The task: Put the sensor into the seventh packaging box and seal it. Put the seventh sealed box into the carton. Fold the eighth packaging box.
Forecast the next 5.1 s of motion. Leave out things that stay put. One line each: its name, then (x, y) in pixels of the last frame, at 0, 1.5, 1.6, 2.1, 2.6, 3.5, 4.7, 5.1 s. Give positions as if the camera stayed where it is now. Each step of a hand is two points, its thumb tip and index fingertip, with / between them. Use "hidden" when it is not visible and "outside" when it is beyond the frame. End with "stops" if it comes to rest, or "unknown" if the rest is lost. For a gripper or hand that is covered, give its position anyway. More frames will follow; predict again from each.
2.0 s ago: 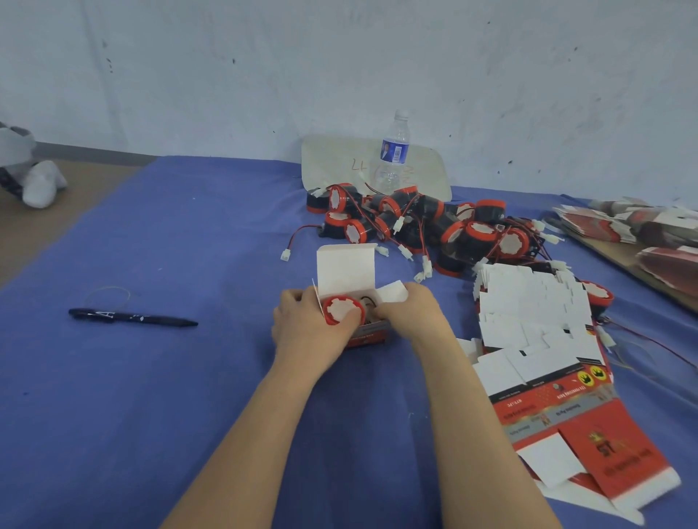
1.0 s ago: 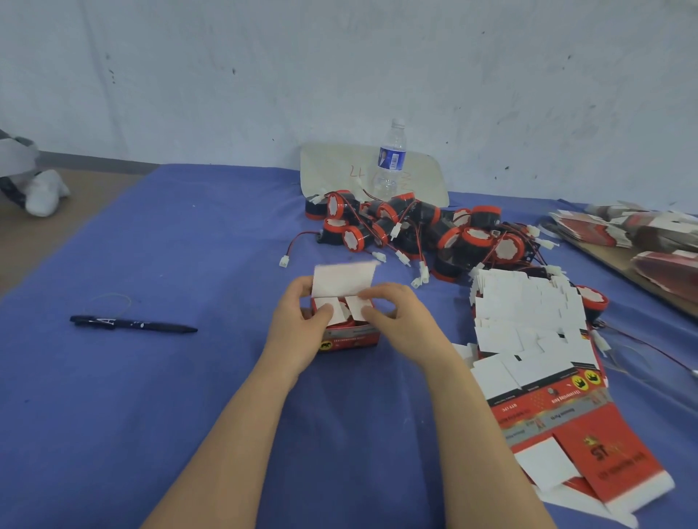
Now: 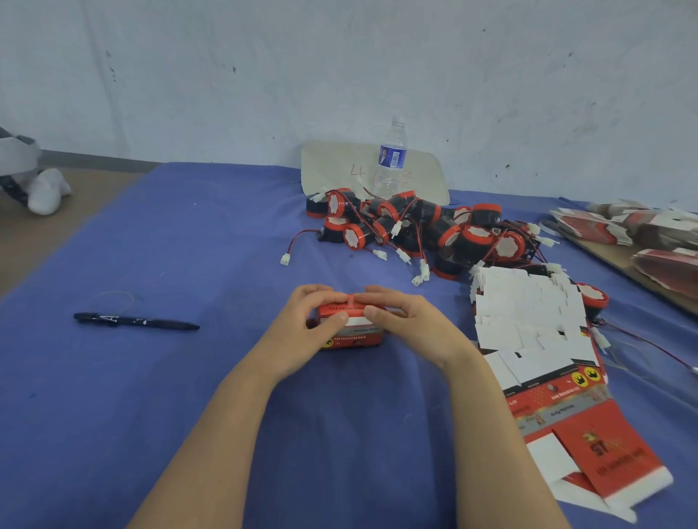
red and white packaging box: (351, 326) (348, 321) (348, 321) (548, 249) hidden hidden hidden hidden
red and white packaging box: (561, 419) (561, 419) (561, 419) (561, 419) (561, 419) (564, 405) (314, 266) (326, 273)
left hand: (344, 310)/(352, 295) (329, 317)/(323, 280) (330, 318)/(332, 290) (525, 233)/(503, 190) unknown
right hand: (361, 305)/(350, 293) (359, 313)/(364, 291) (358, 314)/(354, 302) (577, 247)/(592, 224) unknown

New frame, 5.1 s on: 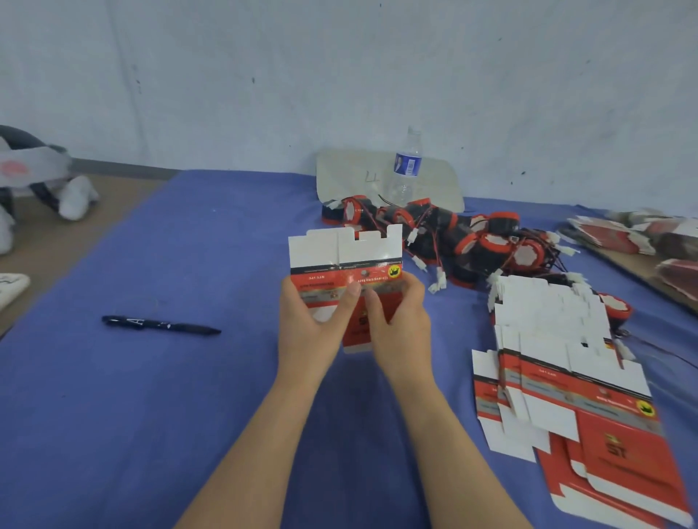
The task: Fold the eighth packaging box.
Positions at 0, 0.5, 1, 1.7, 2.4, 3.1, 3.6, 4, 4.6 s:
red and white packaging box: (347, 280) (335, 276) (354, 275) (365, 291) (337, 275) (365, 286) (356, 293) (369, 300) (354, 304)
left hand: (357, 284)/(322, 272) (306, 254)/(316, 273) (335, 278)/(320, 254) (328, 253)/(358, 276) (368, 275)/(291, 229) (358, 279)/(352, 265) (351, 274)/(327, 274) (369, 286)/(346, 280) (336, 280)/(326, 265)
right hand: (369, 288)/(388, 273) (360, 284)/(378, 270) (362, 279)/(404, 245) (370, 274)/(377, 247) (375, 271)/(375, 233) (396, 270)/(385, 248) (388, 280)/(375, 263) (400, 272)/(390, 273) (370, 286)/(371, 262)

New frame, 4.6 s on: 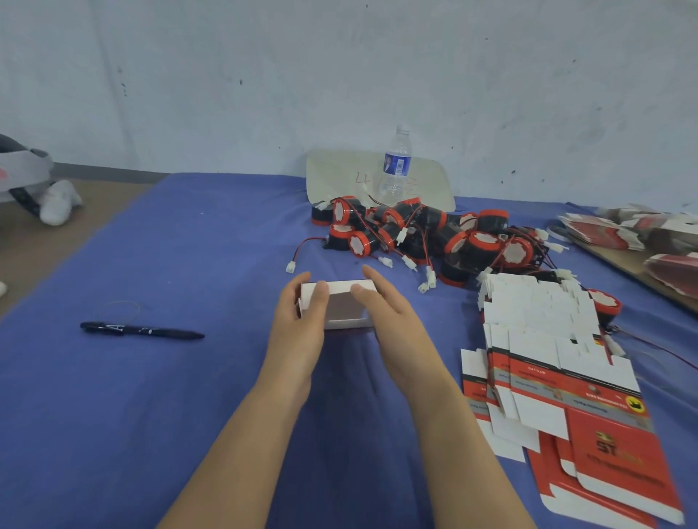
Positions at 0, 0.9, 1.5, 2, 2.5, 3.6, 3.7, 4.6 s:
red and white packaging box: (339, 304) (331, 308) (350, 315) (339, 316) (312, 294) (347, 292) (347, 292) (342, 302)
left hand: (321, 281)/(311, 265) (302, 301)/(306, 266) (342, 293)/(337, 265) (326, 313)/(320, 283) (301, 299)/(295, 272) (338, 302)/(330, 276) (336, 303)/(329, 276) (324, 307)/(322, 280)
right hand: (356, 286)/(357, 261) (348, 291)/(352, 266) (349, 313)/(364, 286) (358, 311)/(362, 280) (339, 316)/(333, 268) (346, 299)/(360, 279) (344, 300)/(365, 277) (350, 307)/(358, 281)

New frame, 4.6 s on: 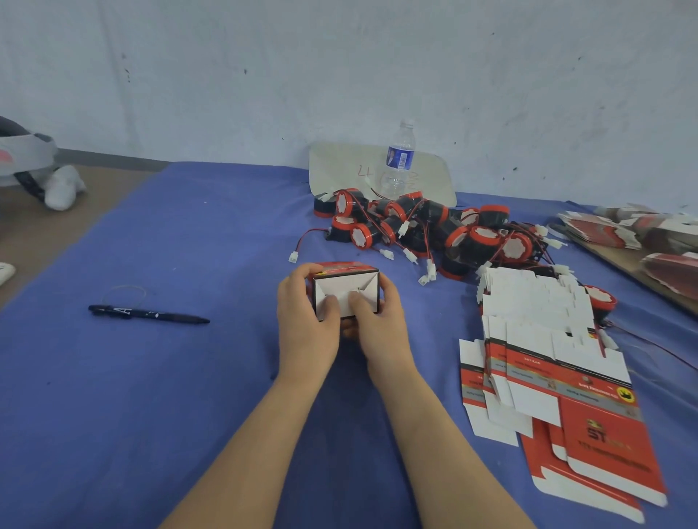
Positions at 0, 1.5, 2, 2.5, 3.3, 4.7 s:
red and white packaging box: (345, 291) (325, 306) (336, 313) (340, 300) (350, 328) (337, 287)
left hand: (327, 295)/(326, 269) (308, 278)/(315, 285) (286, 302)/(288, 291) (284, 265)/(302, 292) (328, 266)/(328, 299) (293, 248)/(341, 245)
right hand: (353, 296)/(361, 271) (347, 296)/(330, 290) (375, 305)/(377, 334) (363, 294)/(375, 264) (372, 270)/(358, 292) (349, 303)/(346, 320)

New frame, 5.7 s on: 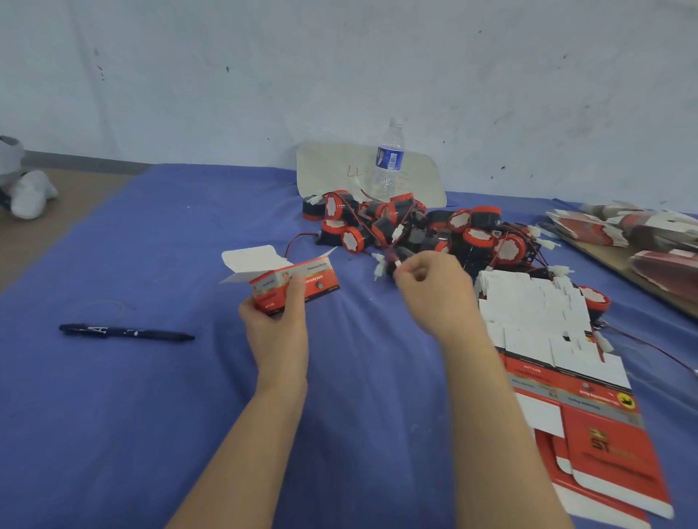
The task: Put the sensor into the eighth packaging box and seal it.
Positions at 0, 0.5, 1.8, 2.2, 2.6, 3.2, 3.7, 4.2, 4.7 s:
red and white packaging box: (291, 284) (289, 282) (332, 327) (329, 328) (326, 326) (345, 330) stops
round red and black wired sensor: (399, 261) (380, 278) (336, 308) (336, 301) (330, 307) (328, 320) stops
left hand: (296, 278)/(276, 288) (302, 284)/(277, 283) (345, 342)/(337, 308) (346, 339)/(333, 312) (344, 340)/(339, 324) (334, 311)/(320, 309) (338, 308)/(325, 312) (337, 310)/(318, 304) (338, 310)/(319, 306)
right hand: (411, 269)/(399, 278) (378, 277)/(406, 251) (329, 291)/(335, 291) (315, 301)/(338, 286) (308, 302)/(347, 305) (402, 262)/(382, 261) (341, 311)/(332, 310) (365, 284)/(362, 273) (364, 296)/(361, 293)

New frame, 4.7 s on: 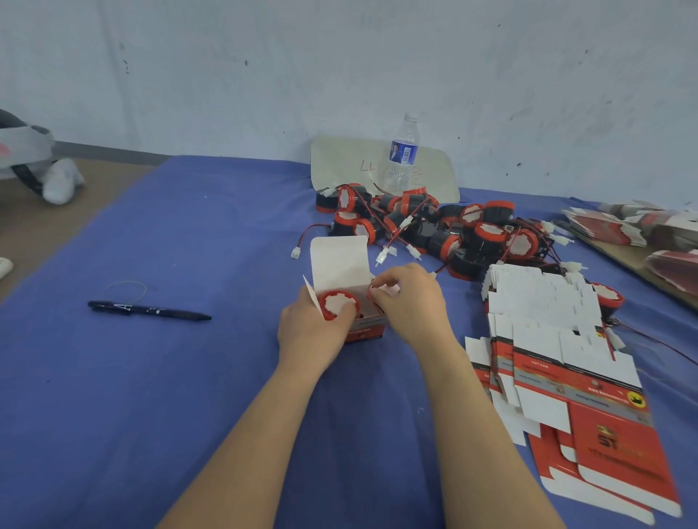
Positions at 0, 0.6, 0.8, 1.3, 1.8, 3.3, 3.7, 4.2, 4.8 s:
right hand: (374, 285)/(372, 282) (376, 284)/(366, 279) (380, 281)/(368, 274) (370, 289)/(363, 285) (373, 275)/(366, 265) (368, 268)/(360, 264) (378, 276)/(368, 269) (378, 281)/(373, 276) (360, 294)/(356, 296)

